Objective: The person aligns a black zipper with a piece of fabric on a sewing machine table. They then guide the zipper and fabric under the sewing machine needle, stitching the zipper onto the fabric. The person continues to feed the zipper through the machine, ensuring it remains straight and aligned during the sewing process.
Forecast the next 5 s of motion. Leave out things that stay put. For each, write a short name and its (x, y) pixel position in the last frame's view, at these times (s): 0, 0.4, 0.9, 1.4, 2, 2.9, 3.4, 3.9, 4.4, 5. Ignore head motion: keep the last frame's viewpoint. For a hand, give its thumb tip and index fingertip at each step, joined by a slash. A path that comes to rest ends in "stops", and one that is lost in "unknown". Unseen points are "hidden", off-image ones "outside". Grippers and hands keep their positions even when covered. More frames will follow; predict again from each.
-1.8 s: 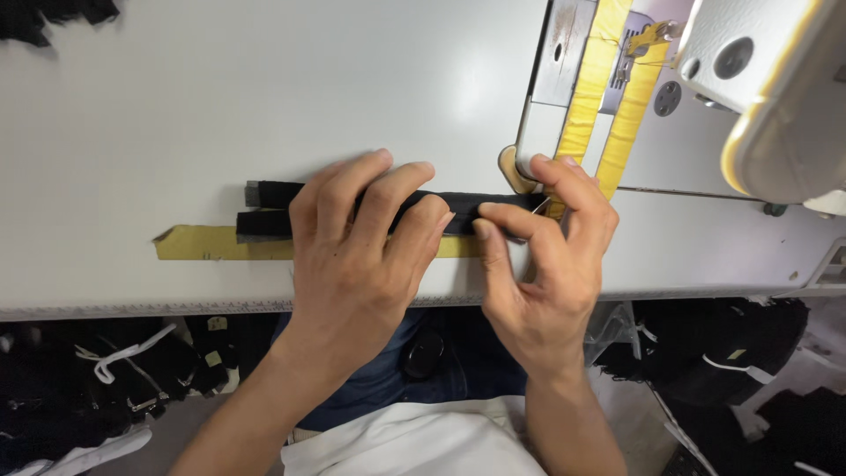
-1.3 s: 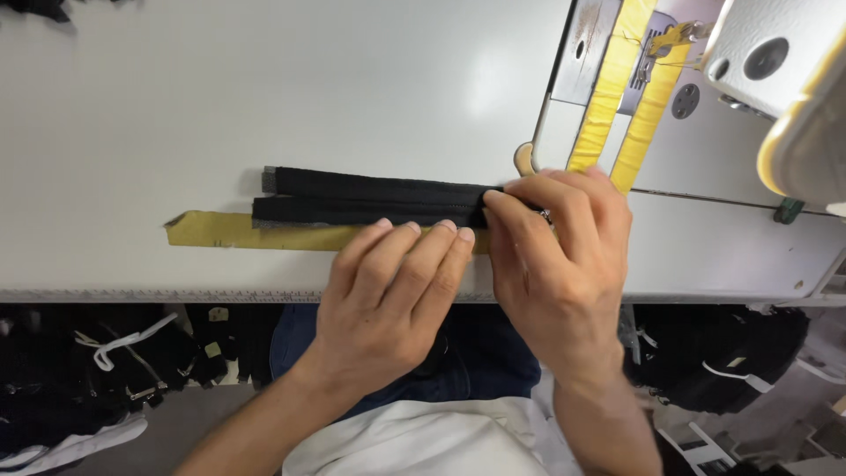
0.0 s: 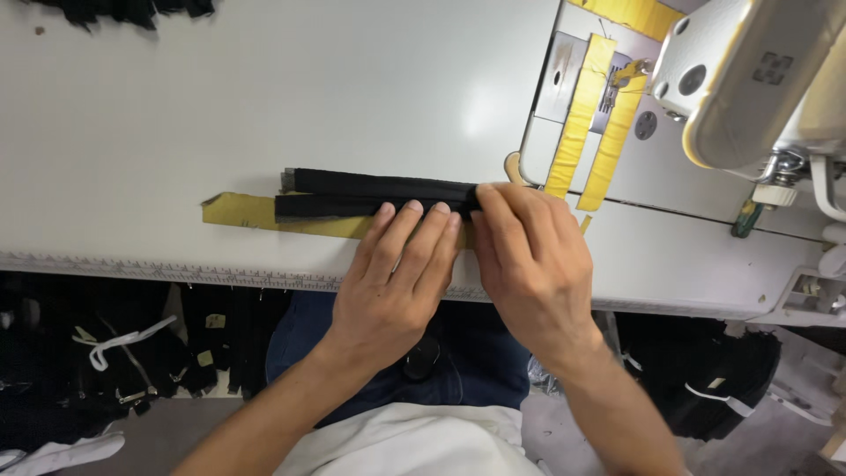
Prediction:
black zipper with sewn fabric strips: (412, 197) (405, 195) (396, 198) (400, 197) (424, 196) (415, 195) (403, 196) (430, 197) (410, 232) (305, 438)
left hand: (452, 245)/(456, 218) (446, 249)/(442, 222) (436, 242)/(442, 234) (429, 237)/(436, 222) (428, 200)/(428, 193) (435, 166)/(408, 197) (342, 160)/(324, 178) (422, 175)/(365, 174) (391, 228)/(381, 243) (275, 445)/(288, 444)
right hand: (485, 207)/(485, 192) (470, 209)/(463, 199) (455, 196)/(458, 198) (463, 190)/(465, 189) (499, 208)/(488, 203) (495, 188)/(538, 163) (518, 191)/(560, 155) (523, 196)/(565, 162) (485, 226)/(483, 186) (341, 432)/(347, 431)

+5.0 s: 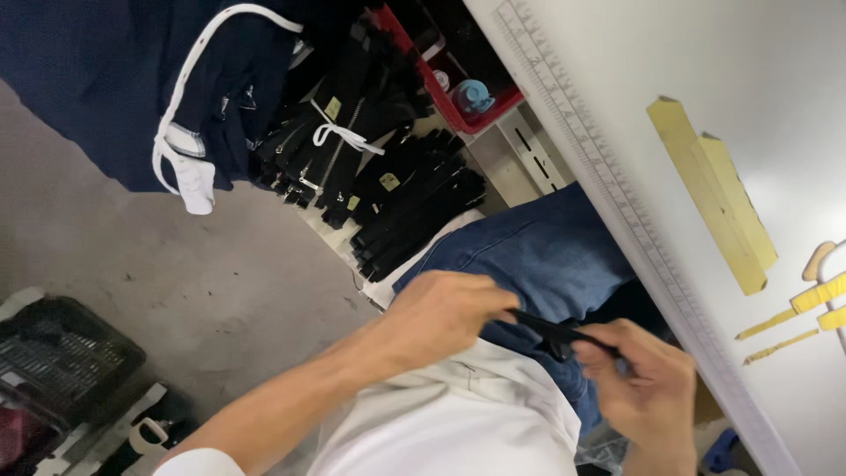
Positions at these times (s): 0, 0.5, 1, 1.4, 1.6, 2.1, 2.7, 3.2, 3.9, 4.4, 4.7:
black zipper with sewn fabric strips: (529, 321) (454, 275) (499, 224) hidden hidden hidden hidden hidden hidden hidden hidden
black zipper with silver teeth: hidden hidden hidden outside outside (804, 251) (792, 257) outside outside (844, 236) (845, 237)
left hand: (489, 309)/(510, 315) (433, 289)/(444, 278) (480, 244)/(495, 213) outside outside (798, 313)/outside (837, 275)/outside outside outside outside outside
right hand: (577, 338)/(575, 341) (474, 266)/(470, 261) (519, 250)/(544, 207) (718, 367)/(727, 337) (715, 369)/(718, 342) (820, 345)/outside (824, 329)/(829, 326) outside outside outside outside

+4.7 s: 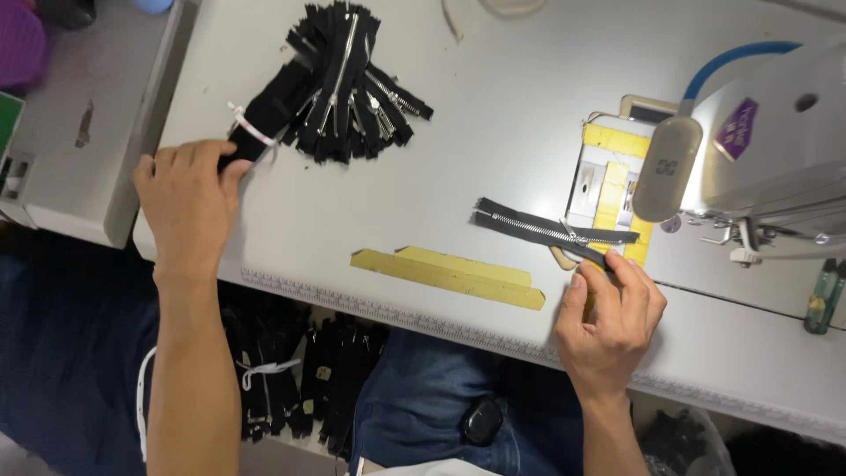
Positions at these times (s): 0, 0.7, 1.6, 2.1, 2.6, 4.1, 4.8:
black fabric strip: (238, 148) (395, 261) (509, 302) (515, 296) (522, 302) stops
left hand: (247, 162)/(229, 151) (390, 296)/(378, 295) (493, 298)/(492, 292) (457, 276)/(478, 279) (464, 283)/(479, 281) (471, 334)/(481, 297) (484, 318)/(532, 295)
right hand: (585, 277)/(584, 266) (580, 298)/(583, 286) (585, 319)/(585, 305) (612, 322)/(593, 310) (600, 330)/(587, 318) (584, 363)/(595, 329) (600, 365)/(560, 308)

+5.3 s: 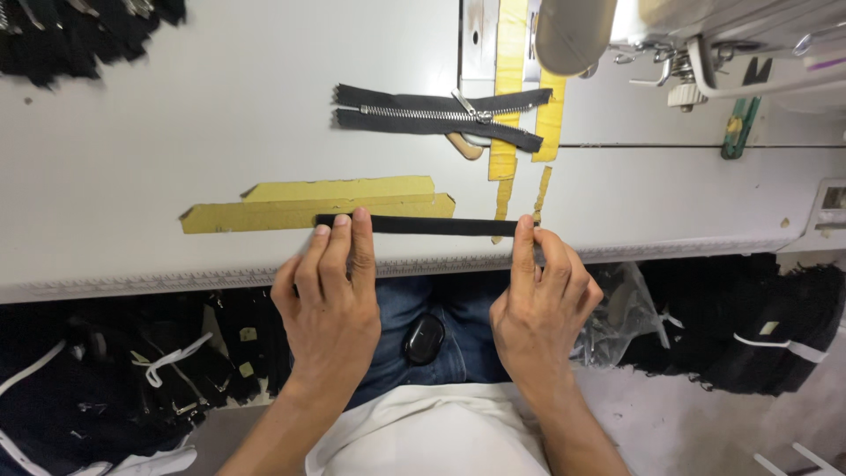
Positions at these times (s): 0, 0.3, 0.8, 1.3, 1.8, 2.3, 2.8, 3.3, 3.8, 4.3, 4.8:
black fabric strip: (426, 225) (425, 226) (425, 229) (421, 227) (435, 224) (438, 224) (434, 225) (430, 229) (463, 245) (463, 317) (490, 317)
left hand: (341, 256)/(358, 212) (357, 263)/(399, 211) (370, 252)/(419, 211) (348, 257)/(362, 214) (332, 252)/(352, 213) (317, 257)/(364, 213) (315, 262)/(345, 213) (345, 228)/(337, 205) (435, 304)/(432, 289) (491, 375)/(473, 264) (461, 334)/(466, 317)
right hand: (547, 276)/(526, 220) (535, 262)/(521, 222) (514, 260)/(451, 216) (530, 256)/(503, 218) (540, 261)/(517, 219) (552, 262)/(526, 218) (550, 262)/(526, 219) (506, 244)/(520, 218) (443, 321)/(453, 278) (484, 329)/(472, 307) (547, 324)/(542, 303)

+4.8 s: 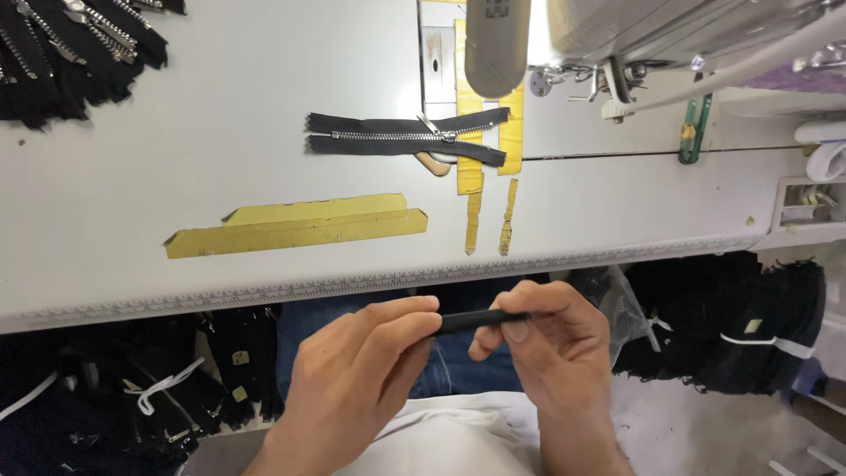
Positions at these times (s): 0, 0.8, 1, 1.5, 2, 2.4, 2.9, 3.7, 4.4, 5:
black zipper with silver teeth: (406, 136) (406, 136) (399, 136) (401, 128) (400, 133) (400, 133) (400, 133) (407, 137) (400, 146) (408, 113)
black fabric strip: (456, 321) (421, 283) (383, 188) (343, 151) (434, 191) (406, 238) (385, 236) (406, 150) (380, 155) (402, 150)
left hand: (429, 338)/(432, 322) (443, 300)/(456, 270) (406, 188)/(389, 182) (377, 131)/(374, 133) (470, 186)/(477, 170) (461, 234)/(452, 229) (422, 229)/(420, 211) (461, 124)/(458, 125) (443, 112)/(460, 103) (459, 105)/(449, 120)
right hand: (510, 325)/(506, 305) (461, 284)/(449, 263) (429, 144)/(438, 110) (446, 165)/(434, 150) (477, 209)/(473, 164) (469, 231)/(462, 219) (451, 232)/(443, 219) (501, 118)/(499, 116) (514, 113)/(504, 140) (518, 126)/(515, 125)

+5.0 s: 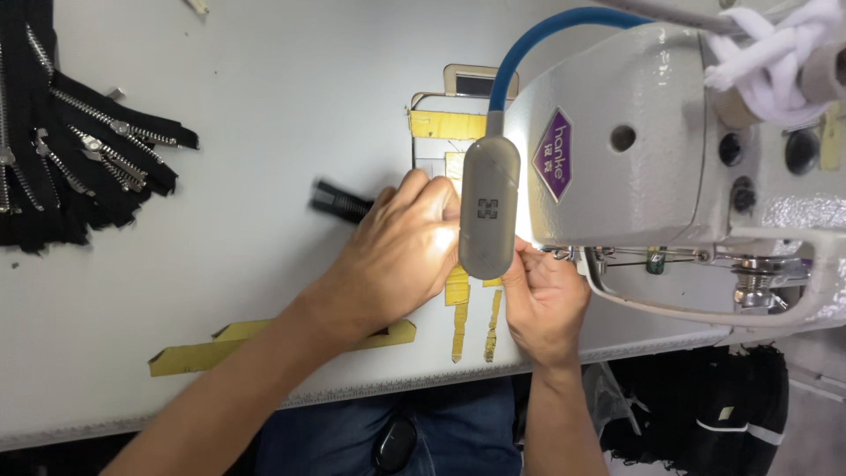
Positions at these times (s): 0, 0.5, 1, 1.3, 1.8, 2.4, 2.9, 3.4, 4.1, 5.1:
black zipper with silver teeth: (403, 231) (416, 275) (426, 273) (431, 281) (422, 273) (405, 257) (401, 258) (409, 235) (407, 223) (403, 206)
black fabric strip: (397, 271) (395, 294) (402, 287) (402, 286) (398, 282) (413, 278) (417, 271) (390, 257) (384, 248) (379, 241)
left hand: (452, 235)/(442, 245) (481, 252)/(480, 273) (480, 250)/(456, 277) (486, 262)/(475, 277) (472, 251)/(459, 267) (467, 250)/(442, 279) (443, 235)/(424, 268) (443, 219)/(435, 227) (439, 201)/(437, 211) (444, 179)/(443, 198)
right hand: (506, 253)/(503, 250) (507, 252)/(503, 245) (515, 251)/(515, 243) (526, 251)/(513, 248) (507, 254)/(508, 245) (501, 260)/(507, 245) (498, 240)/(494, 225) (513, 229)/(507, 235) (520, 257)/(519, 254) (538, 232)/(522, 233)

